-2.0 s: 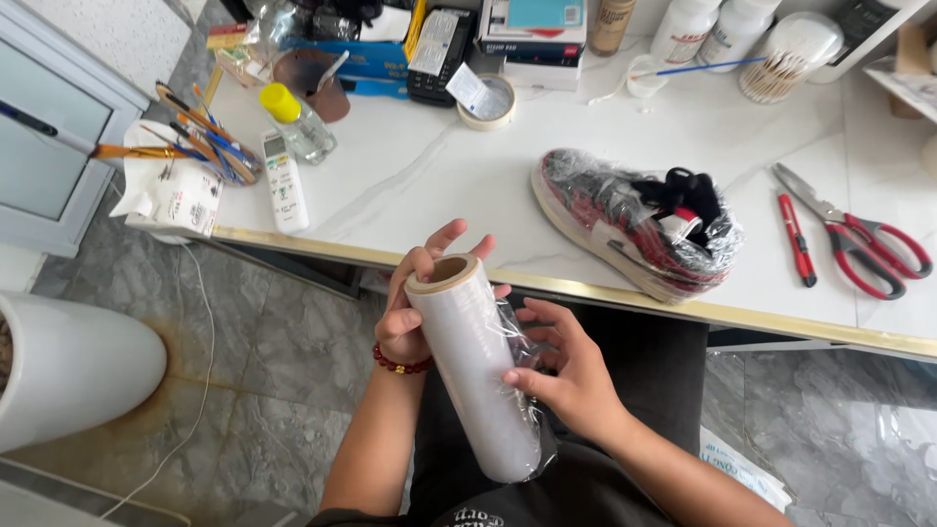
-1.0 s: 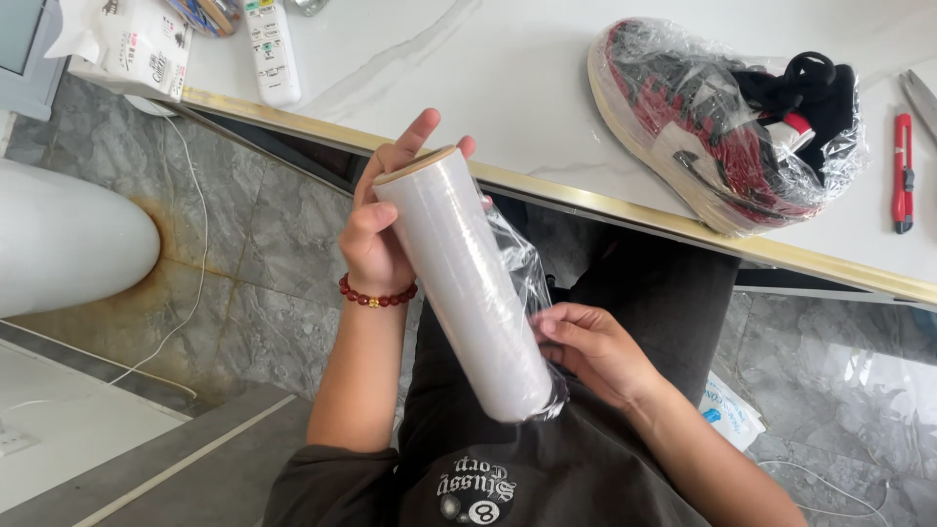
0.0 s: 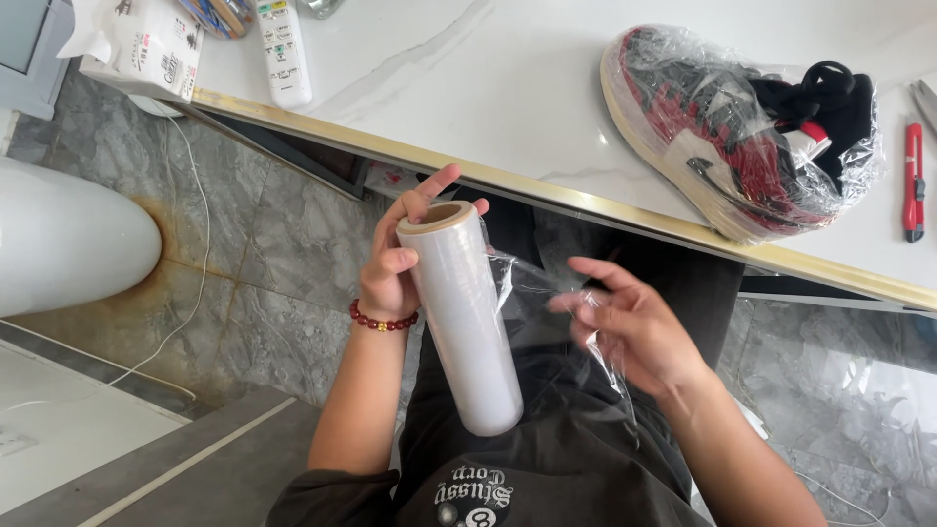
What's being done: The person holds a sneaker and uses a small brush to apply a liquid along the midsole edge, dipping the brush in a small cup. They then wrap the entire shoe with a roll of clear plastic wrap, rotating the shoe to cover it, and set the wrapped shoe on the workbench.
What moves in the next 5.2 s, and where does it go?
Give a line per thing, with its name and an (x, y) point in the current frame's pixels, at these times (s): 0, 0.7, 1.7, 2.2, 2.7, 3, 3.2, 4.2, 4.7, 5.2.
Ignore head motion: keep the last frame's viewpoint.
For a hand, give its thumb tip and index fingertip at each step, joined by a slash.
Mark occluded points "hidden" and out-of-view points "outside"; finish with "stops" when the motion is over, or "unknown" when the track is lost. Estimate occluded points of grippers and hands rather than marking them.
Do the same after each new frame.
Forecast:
roll of clear plastic wrap: (464, 319) (437, 341) (260, 74) (336, 52) (362, 58) outside outside outside (395, 69) (411, 78)
left hand: (414, 251)/(421, 234) (360, 269)/(430, 201) (228, 13)/(294, 23) (313, 3)/(367, 22) outside/(399, 11) outside outside outside (347, 6)/(432, 22) (386, 23)/(404, 30)
right hand: (590, 308)/(574, 270) (607, 314)/(588, 270) (522, 74)/(549, 1) (549, 95)/(563, 24) (657, 132)/(700, 18) (911, 67)/outside (860, 95)/outside outside (712, 59)/(730, 6) (696, 82)/(714, 28)

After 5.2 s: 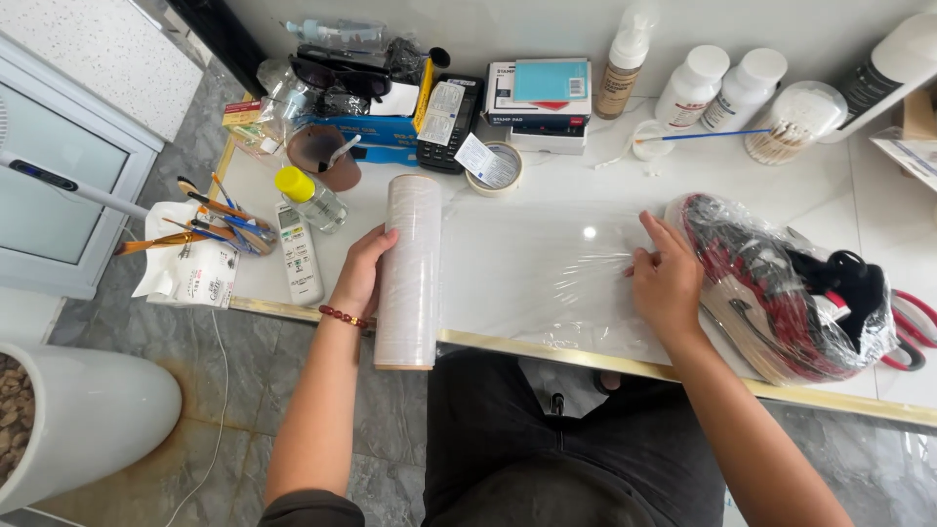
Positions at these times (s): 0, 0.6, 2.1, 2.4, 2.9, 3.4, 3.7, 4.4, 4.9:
roll of clear plastic wrap: (410, 272) (435, 263) (356, 261) (367, 256) (398, 259) stops
red, black and white sneaker: (780, 288) (780, 288) (780, 288) (780, 288) (780, 288) (772, 274) (782, 215) (516, 240) (548, 239)
left hand: (389, 232)/(404, 226) (463, 304)/(464, 267) (356, 290)/(365, 255) (403, 280)/(386, 245) (611, 294)/(622, 251) (648, 325)/(651, 262) (653, 330)/(650, 262) (690, 346)/(670, 283) (709, 402)/(713, 332)
right hand: (639, 252)/(644, 213) (643, 258)/(648, 217) (654, 268)/(653, 231) (654, 275)/(651, 235) (653, 286)/(647, 247) (779, 301)/(863, 233) (797, 271)/(880, 191) (568, 271)/(551, 199) (595, 276)/(586, 199)

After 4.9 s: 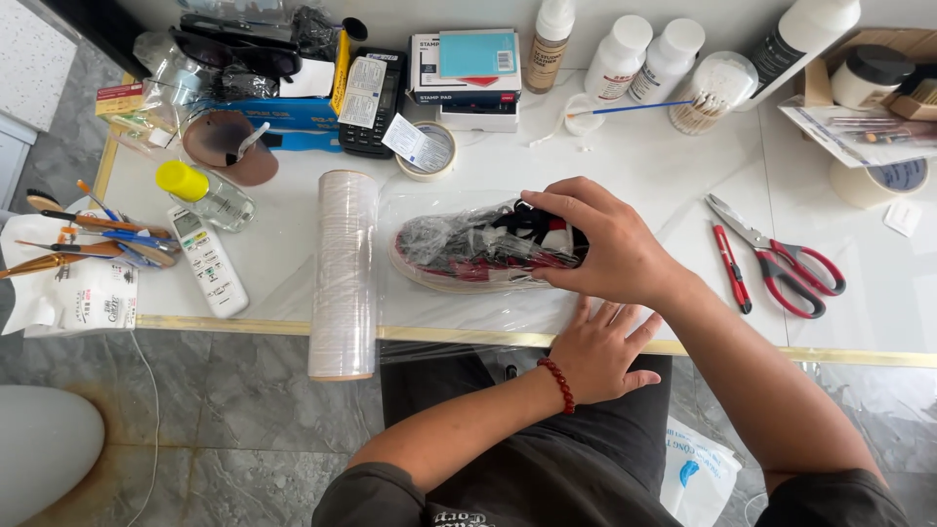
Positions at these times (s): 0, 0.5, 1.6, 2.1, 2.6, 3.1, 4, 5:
roll of clear plastic wrap: (346, 274) (346, 274) (433, 230) (446, 231) (464, 229) (509, 197) (691, 199) (701, 213)
red, black and white sneaker: (490, 246) (505, 249) (507, 271) (533, 284) (533, 284) (481, 274) (545, 270) (520, 251)
left hand: (657, 381)/(657, 312) (422, 334)/(395, 313) (387, 262)/(429, 219) (396, 260)/(418, 217) (424, 272)/(421, 218) (407, 240)/(423, 249) (419, 242)/(440, 227) (386, 240)/(420, 226)
right hand: (541, 274)/(527, 194) (546, 289)/(525, 210) (543, 294)/(514, 219) (519, 296)/(512, 218) (446, 226)/(497, 219) (497, 176)/(504, 177) (659, 197)/(642, 164) (699, 208)/(678, 158)

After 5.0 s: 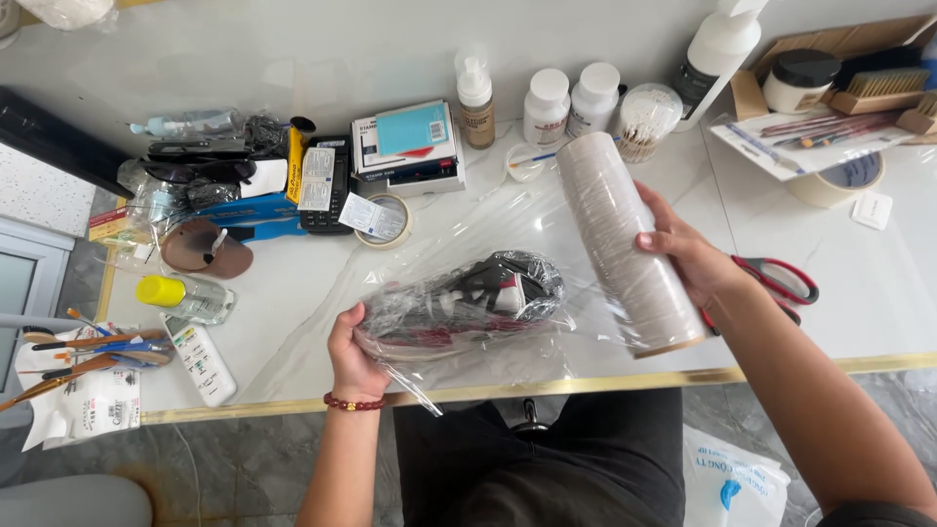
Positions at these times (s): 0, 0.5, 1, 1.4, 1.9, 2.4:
roll of clear plastic wrap: (631, 244) (642, 246) (671, 256) (651, 318) (521, 365) (504, 397)
red, black and white sneaker: (460, 307) (470, 318) (473, 359) (562, 355) (605, 304) (557, 279)
left hand: (357, 306)/(392, 286) (356, 322)/(403, 286) (265, 363)/(317, 283) (267, 348)/(323, 261) (376, 323)/(426, 255) (414, 315)/(462, 259)
right hand: (637, 237)/(623, 187) (633, 258)/(636, 185) (663, 266)/(668, 168) (637, 285)/(607, 225) (554, 272)/(508, 260) (610, 270)/(557, 253)

